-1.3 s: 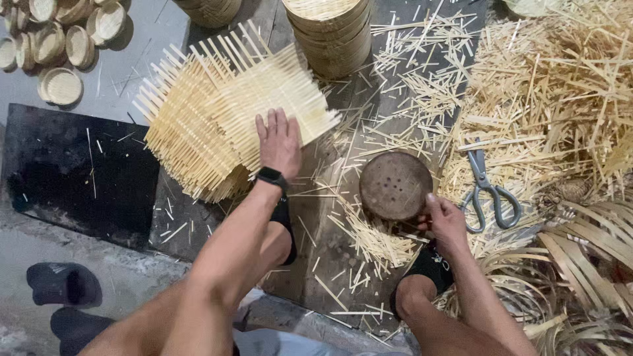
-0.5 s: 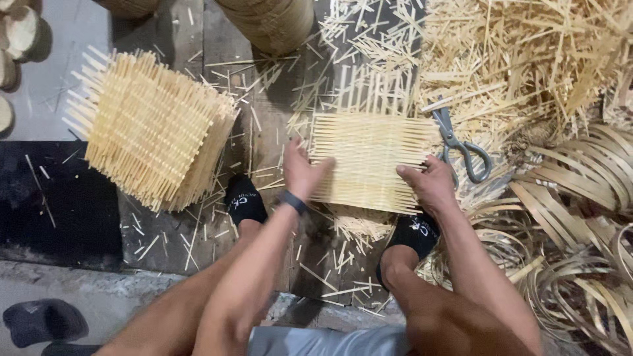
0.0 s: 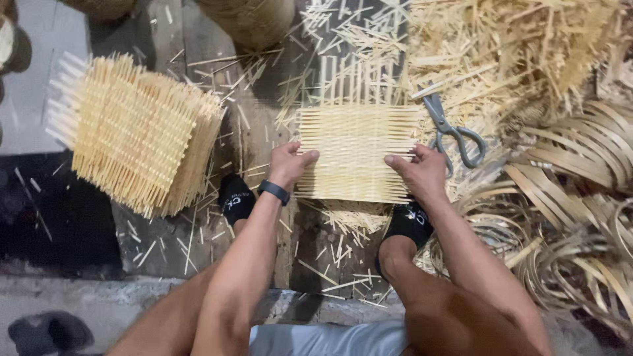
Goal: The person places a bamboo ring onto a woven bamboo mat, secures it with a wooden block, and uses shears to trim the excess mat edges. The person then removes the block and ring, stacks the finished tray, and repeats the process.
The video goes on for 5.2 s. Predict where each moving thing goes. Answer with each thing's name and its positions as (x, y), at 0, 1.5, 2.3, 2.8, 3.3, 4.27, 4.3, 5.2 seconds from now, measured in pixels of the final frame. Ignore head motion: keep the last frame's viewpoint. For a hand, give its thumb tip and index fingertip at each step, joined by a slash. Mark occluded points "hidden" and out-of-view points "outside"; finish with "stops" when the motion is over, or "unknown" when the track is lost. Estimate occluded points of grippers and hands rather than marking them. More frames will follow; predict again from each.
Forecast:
bamboo ring: hidden (410, 196) (378, 187) (378, 242) (373, 186) (351, 152) (352, 149) (355, 142)
left hand: (316, 153)/(308, 146) (334, 142)/(354, 146) (325, 149)/(358, 150) (328, 132)/(335, 193) (304, 131)/(345, 142) (298, 118)/(305, 127) (298, 119)/(304, 125) (317, 143)/(312, 137)
right hand: (386, 158)/(392, 150) (483, 132)/(465, 163) (413, 151)/(445, 129) (345, 198)/(352, 190) (395, 125)/(397, 121) (396, 151)/(398, 143) (395, 153)/(399, 142) (390, 142)/(396, 136)

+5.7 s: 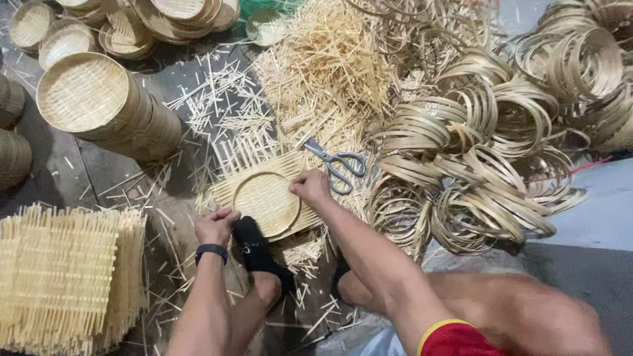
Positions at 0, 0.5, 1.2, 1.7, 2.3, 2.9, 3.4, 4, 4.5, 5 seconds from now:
woven bamboo mat: (265, 199) (265, 199) (279, 182) (276, 211) (262, 170) (262, 182) (254, 174) (262, 182) stops
round wooden block: hidden hidden hidden hidden hidden (274, 210) (269, 197) (279, 203) (276, 208) (273, 205)
grey metal shears: (334, 165) (334, 165) (334, 165) (334, 165) (334, 165) (330, 173) (344, 205) (328, 199) (326, 189) (318, 189)
bamboo ring: (266, 204) (267, 207) (278, 197) (276, 220) hidden hidden hidden hidden hidden hidden
left hand: (237, 212)/(230, 210) (237, 212)/(231, 208) (259, 179)/(259, 174) (258, 180)/(255, 186) (262, 191)/(249, 177) (293, 234)/(258, 196) (288, 209)/(249, 186) (300, 212)/(261, 191) (296, 226)/(273, 189) (295, 214)/(260, 193)
right hand: (292, 187)/(294, 183) (288, 189)/(294, 187) (274, 241)/(262, 210) (267, 174)/(269, 182) (329, 116)/(343, 123) (339, 197)/(349, 177) (339, 216)/(355, 222) (339, 205)/(349, 197) (336, 199)/(341, 182) (326, 200)/(337, 181)

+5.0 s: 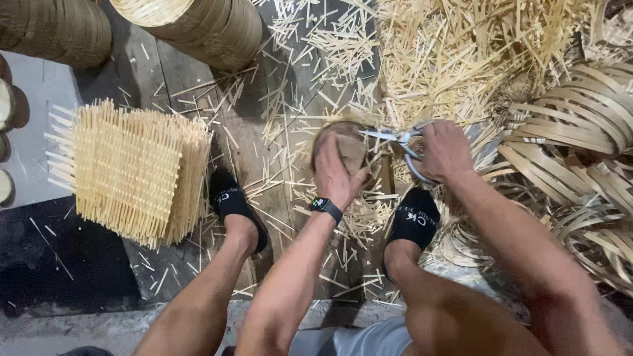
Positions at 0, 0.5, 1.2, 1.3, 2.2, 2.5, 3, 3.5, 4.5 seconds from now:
woven bamboo mat: (338, 119) (336, 125) (328, 123) (328, 121) (327, 130) hidden hidden hidden hidden
round wooden block: (344, 149) (353, 157) (343, 158) (343, 156) (342, 162) (345, 162) (345, 159) (348, 159) (342, 167)
grey metal shears: (404, 139) (395, 141) (395, 136) (394, 136) (392, 137) (397, 139) (396, 139) (484, 144) (432, 115)
left hand: (366, 167)/(332, 130) (347, 182)/(354, 138) (357, 182)/(324, 139) (355, 179)/(329, 135) (353, 174)/(315, 142) (347, 180)/(335, 141) (360, 181)/(343, 139) (363, 181)/(351, 142) (328, 130)/(323, 132)
right hand: (409, 157)/(432, 137) (411, 148)/(427, 135) (411, 148)/(429, 134) (402, 152)/(426, 134) (403, 150)/(428, 135) (412, 149)/(430, 139) (423, 151)/(429, 140) (468, 150)/(491, 168) (421, 149)/(444, 131)

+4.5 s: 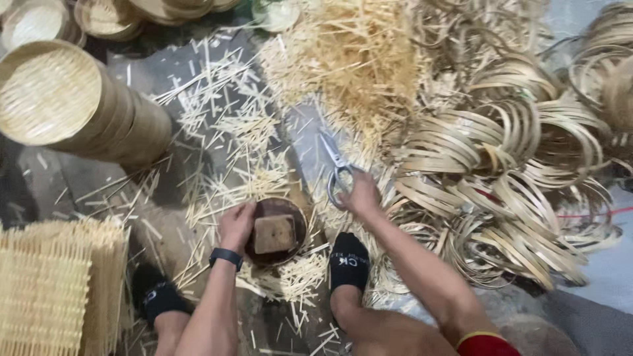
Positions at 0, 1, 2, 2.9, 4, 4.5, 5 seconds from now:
woven bamboo mat: hidden hidden (275, 193) (277, 214) (260, 209) (264, 211) (268, 213)
round wooden block: (274, 232) (274, 232) (272, 223) (290, 230) (339, 198) (339, 179) (339, 179)
grey metal shears: (339, 168) (327, 151) stops
bamboo ring: (274, 231) (282, 231) (274, 224) (279, 219) (260, 209) (264, 211) (268, 213)
left hand: (253, 203)/(250, 205) (247, 206)/(241, 204) (267, 247)/(269, 243) (258, 218)/(256, 209) (222, 239)/(206, 232) (226, 211)/(235, 221) (232, 219)/(238, 216)
right hand: (340, 197)/(354, 178) (310, 217)/(318, 210) (304, 230)/(307, 234) (278, 249)/(290, 217) (340, 208)/(362, 185) (299, 216)/(303, 198) (298, 208)/(298, 200)

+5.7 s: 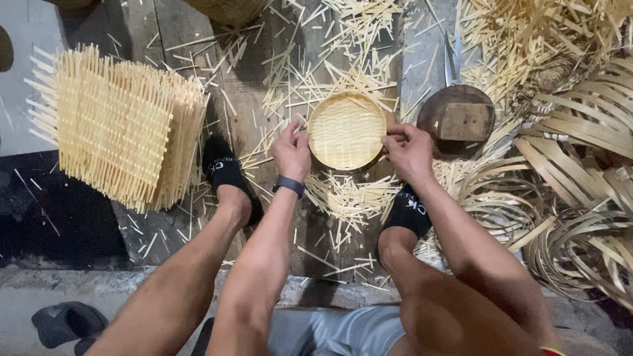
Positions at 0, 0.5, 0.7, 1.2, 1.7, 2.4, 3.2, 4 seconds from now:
woven bamboo mat: (347, 131) (346, 133) (347, 133) (346, 134) (347, 133) (354, 109) outside outside
bamboo ring: (347, 131) (346, 133) (347, 133) (346, 134) (347, 133) (354, 109) outside outside
left hand: (305, 136)/(296, 122) (306, 137)/(304, 130) (307, 139)/(311, 130) (305, 140)/(307, 131) (303, 140)/(304, 133) (327, 160)/(338, 141) outside (350, 131)/(337, 104)
right hand: (384, 138)/(387, 132) (385, 138)/(388, 132) (385, 139)/(389, 133) (385, 139)/(387, 133) (383, 140)/(386, 133) (388, 169)/(389, 163) (384, 164)/(386, 158) (441, 118)/(500, 91)

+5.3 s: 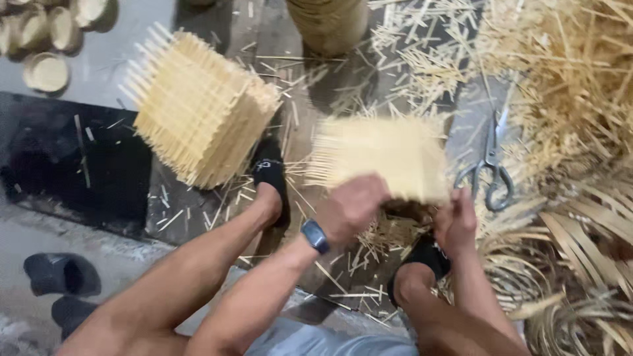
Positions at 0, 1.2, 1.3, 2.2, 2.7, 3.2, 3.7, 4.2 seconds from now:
woven bamboo mat: (379, 158) (406, 174) (406, 172) (437, 173) (488, 187) stops
bamboo ring: hidden hidden hidden (511, 303) (532, 288) outside hidden hidden
left hand: (368, 201)/(383, 192) (382, 209)/(402, 190) (385, 202)/(404, 187) (406, 196)/(421, 167) (480, 234)/(489, 213) (429, 190)/(427, 175) (434, 197)/(434, 183) (432, 196)/(431, 184)
right hand: (460, 190)/(439, 186) (425, 187)/(435, 181) (426, 189)/(435, 184) (529, 318)/(525, 331) (536, 328)/(534, 323) outside (610, 342)/(618, 331) outside

